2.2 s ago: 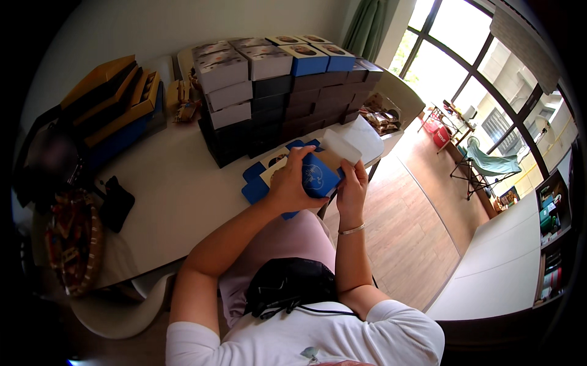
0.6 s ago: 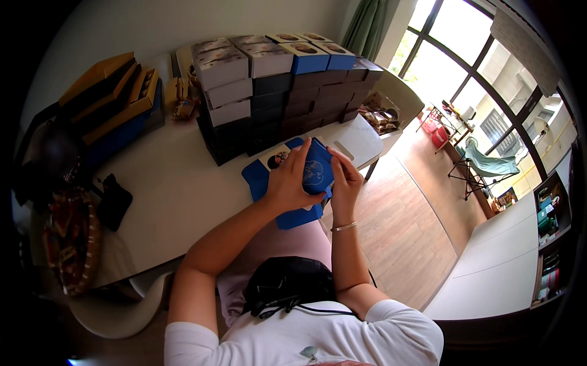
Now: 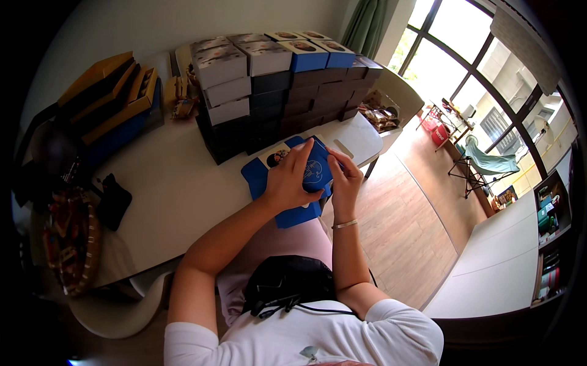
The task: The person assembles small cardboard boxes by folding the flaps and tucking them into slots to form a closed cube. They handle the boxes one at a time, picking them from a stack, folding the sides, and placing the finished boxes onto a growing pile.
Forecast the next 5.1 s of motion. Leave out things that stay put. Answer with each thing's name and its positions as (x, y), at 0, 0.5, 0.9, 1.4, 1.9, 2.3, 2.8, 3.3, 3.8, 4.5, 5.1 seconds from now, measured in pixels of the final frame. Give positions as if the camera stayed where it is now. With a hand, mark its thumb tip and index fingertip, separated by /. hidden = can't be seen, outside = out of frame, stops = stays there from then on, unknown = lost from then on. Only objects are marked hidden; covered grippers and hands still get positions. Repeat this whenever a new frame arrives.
small blue cardboard box: (316, 167) (316, 167) (311, 162) (291, 147) (301, 153) (304, 156) (313, 160) (314, 160) (317, 154) (308, 174) (315, 170)
left hand: (320, 190)/(311, 139) (322, 190)/(313, 140) (316, 180)/(303, 134) (301, 158)/(273, 113) (305, 155)/(280, 128) (302, 156)/(281, 129) (305, 152)/(294, 130) (291, 142)/(299, 130) (314, 170)/(306, 142) (292, 151)/(303, 152) (307, 163)/(313, 151)
right hand: (330, 158)/(329, 150) (329, 155)/(327, 150) (341, 157)/(339, 153) (315, 192)/(325, 192) (323, 172)/(328, 158) (291, 187)/(317, 158) (305, 174)/(326, 149) (318, 154)/(325, 139) (350, 141)/(348, 131) (317, 155)/(317, 152) (324, 145)/(322, 147)

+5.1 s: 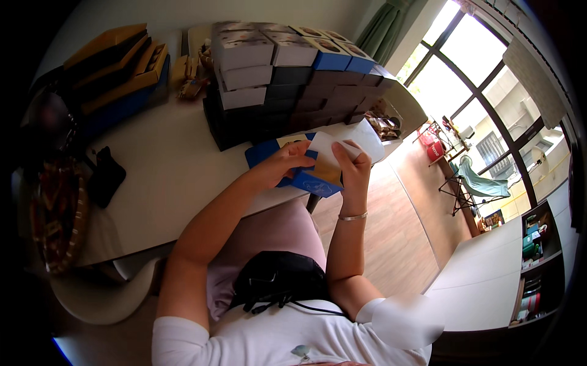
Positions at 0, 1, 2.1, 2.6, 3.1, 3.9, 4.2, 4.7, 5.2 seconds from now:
small blue cardboard box: (321, 167) (318, 159) (313, 157) (310, 153) (302, 141) (339, 107) (360, 20) (317, 26) (315, 27)
left hand: (314, 160)/(320, 148) (322, 184)/(314, 137) (320, 177)/(314, 128) (323, 172)/(314, 134) (286, 130)/(308, 127) (331, 101)/(321, 83) (346, 11)/(330, 5) (305, 23)/(303, 24) (310, 169)/(309, 140)
right hand: (334, 143)/(331, 145) (338, 152)/(338, 141) (326, 152)/(324, 141) (317, 158)/(323, 149) (303, 169)/(327, 140) (336, 145)/(361, 115) (355, 35)/(378, 22) (305, 34)/(325, 25) (338, 137)/(341, 129)

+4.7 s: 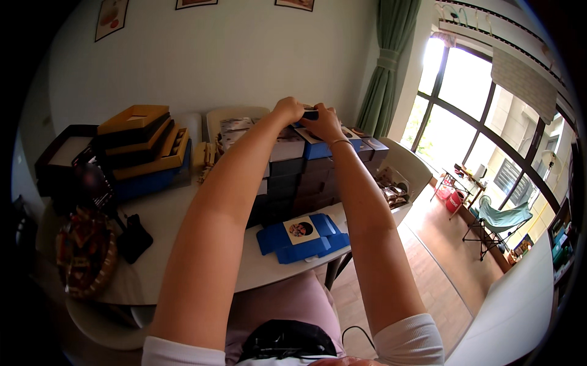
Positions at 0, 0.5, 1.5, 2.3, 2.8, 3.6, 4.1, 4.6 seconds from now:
small blue cardboard box: (303, 237) (303, 237) (297, 241) (303, 237) (304, 239) (314, 245) (311, 251) (312, 246)
left hand: (299, 112)/(299, 112) (314, 246)/(312, 220) (300, 242)/(306, 229) (306, 223)/(313, 227) (303, 240)/(308, 217) (319, 255)/(315, 216) (321, 257)/(325, 237) (319, 239)/(315, 218)
right hand: (301, 122)/(317, 110) (336, 214)/(337, 207) (324, 239)/(340, 224) (334, 227)/(338, 219) (324, 242)/(330, 221) (348, 233)/(337, 225) (344, 235)/(340, 228) (356, 229)/(351, 227)

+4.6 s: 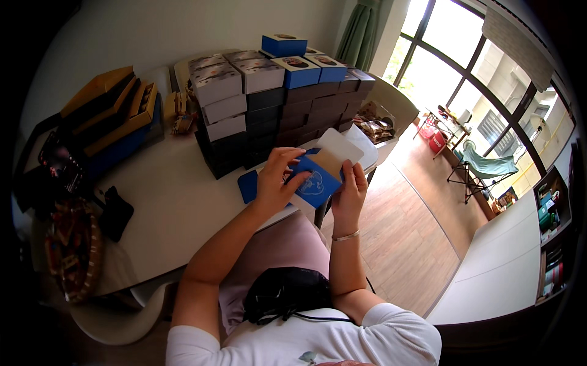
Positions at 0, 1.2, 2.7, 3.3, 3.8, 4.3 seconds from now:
small blue cardboard box: (316, 178) (311, 176) (308, 172) (308, 173) (304, 173) (311, 187)
left hand: (310, 174)/(303, 151) (310, 197)/(306, 155) (310, 193)/(301, 140) (309, 192)/(305, 144) (308, 190)/(303, 142) (308, 207)/(326, 172)
right hand: (349, 162)/(342, 159) (334, 167)/(328, 159) (325, 170)/(320, 153) (326, 167)/(322, 152) (318, 169)/(317, 153) (313, 180)/(318, 155)

